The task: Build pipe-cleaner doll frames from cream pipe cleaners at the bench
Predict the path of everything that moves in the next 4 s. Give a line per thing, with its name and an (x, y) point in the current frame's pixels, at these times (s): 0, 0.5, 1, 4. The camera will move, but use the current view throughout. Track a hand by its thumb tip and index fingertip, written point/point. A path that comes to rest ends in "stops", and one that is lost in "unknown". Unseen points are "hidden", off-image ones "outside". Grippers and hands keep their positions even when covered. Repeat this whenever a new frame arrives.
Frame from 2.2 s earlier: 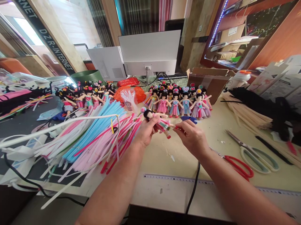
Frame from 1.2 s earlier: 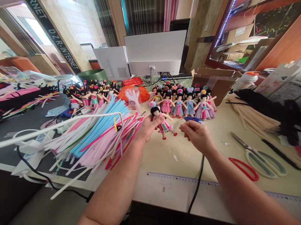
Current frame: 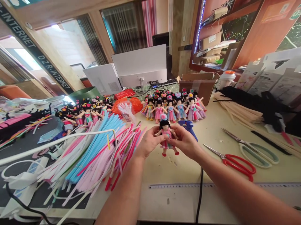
pipe-cleaner doll with pink and green dress: (166, 137) (165, 138) (164, 136) (205, 101)
left hand: (169, 136)/(167, 130) (168, 136)/(166, 133) (165, 138)/(163, 133) (160, 128)/(158, 131)
right hand: (166, 140)/(166, 131) (165, 139)/(165, 132) (165, 134)/(163, 131) (203, 103)/(208, 100)

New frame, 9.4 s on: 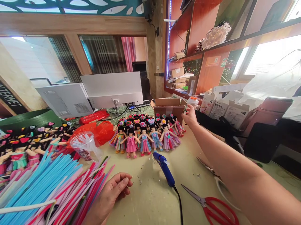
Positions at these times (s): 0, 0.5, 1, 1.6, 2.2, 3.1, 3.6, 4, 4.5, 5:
scissors with pale green handles: (218, 179) (218, 179) (218, 179) (218, 179) (218, 179) (230, 189) (229, 187) (253, 209) (266, 219) (266, 219)
scissors with red handles: (214, 207) (214, 207) (214, 207) (214, 207) (214, 207) (214, 207) (214, 207) (214, 207) (230, 218) outside
left hand: (130, 177)/(132, 180) (129, 177)/(131, 179) (129, 178)/(131, 180) (129, 178)/(130, 179) (130, 179)/(130, 180) (144, 187)/(142, 189) (141, 178)/(140, 179) stops
right hand: (182, 115)/(186, 106) (178, 112)/(178, 112) (178, 114)/(179, 114) (184, 116)/(185, 113) (181, 128)/(182, 128) (227, 192)/(222, 182) (235, 192)/(227, 179) (250, 210)/(240, 198) (230, 208)/(221, 195) unknown

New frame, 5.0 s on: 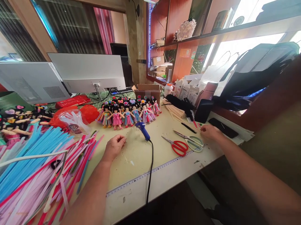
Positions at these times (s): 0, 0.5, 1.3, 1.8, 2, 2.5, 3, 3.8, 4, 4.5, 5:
small bunch of cream pipe cleaners: (199, 129) (198, 128) (194, 121) (244, 75) (216, 89) (142, 127) (118, 145) (109, 148) (110, 149) (110, 148) (108, 146)
left hand: (126, 138)/(125, 141) (126, 138)/(125, 141) (126, 139)/(125, 142) (126, 139)/(125, 142) (125, 139)/(125, 142) (138, 137)/(142, 135) (115, 135)/(115, 140) (105, 137)/(106, 141) (106, 137)/(107, 141) stops

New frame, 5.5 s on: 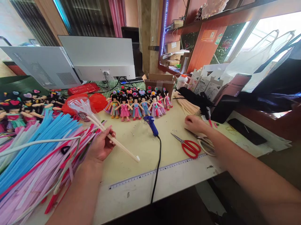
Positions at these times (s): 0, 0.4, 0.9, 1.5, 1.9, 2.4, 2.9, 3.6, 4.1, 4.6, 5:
small bunch of cream pipe cleaners: (113, 139) (113, 139) (105, 139) stops
left hand: (111, 128)/(111, 132) (111, 127)/(110, 132) (101, 126)/(100, 131) (96, 124)/(96, 131) (97, 125)/(98, 131) (98, 126)/(99, 132) (99, 126)/(99, 131) (98, 125)/(98, 131) (96, 124)/(96, 131) stops
right hand: (186, 123)/(184, 125) (189, 126)/(188, 126) (176, 125)/(177, 127) (156, 139)/(155, 141) (157, 139)/(156, 142) (137, 137)/(136, 139) (137, 135)/(137, 137) (137, 127)/(135, 128) (133, 142)/(132, 144) (136, 138)/(134, 139) (135, 134)/(133, 136)

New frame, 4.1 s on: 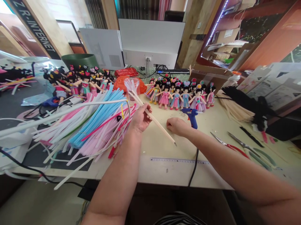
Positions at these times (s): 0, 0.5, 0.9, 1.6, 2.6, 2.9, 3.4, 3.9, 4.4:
small bunch of cream pipe cleaners: (153, 117) (152, 117) (152, 117) (150, 116) (158, 124) (153, 116) (156, 119) (162, 125) (175, 121)
left hand: (149, 102)/(149, 107) (148, 101)/(148, 107) (147, 103)/(148, 107) (145, 102)/(146, 107) (157, 109)/(155, 115) (158, 110)/(156, 116) (159, 110)/(157, 117) (162, 110)/(161, 116) (176, 111)/(173, 116)
right hand: (170, 127)/(168, 129) (173, 125)/(170, 125) (173, 121)/(170, 122) (176, 123)/(174, 124) unknown

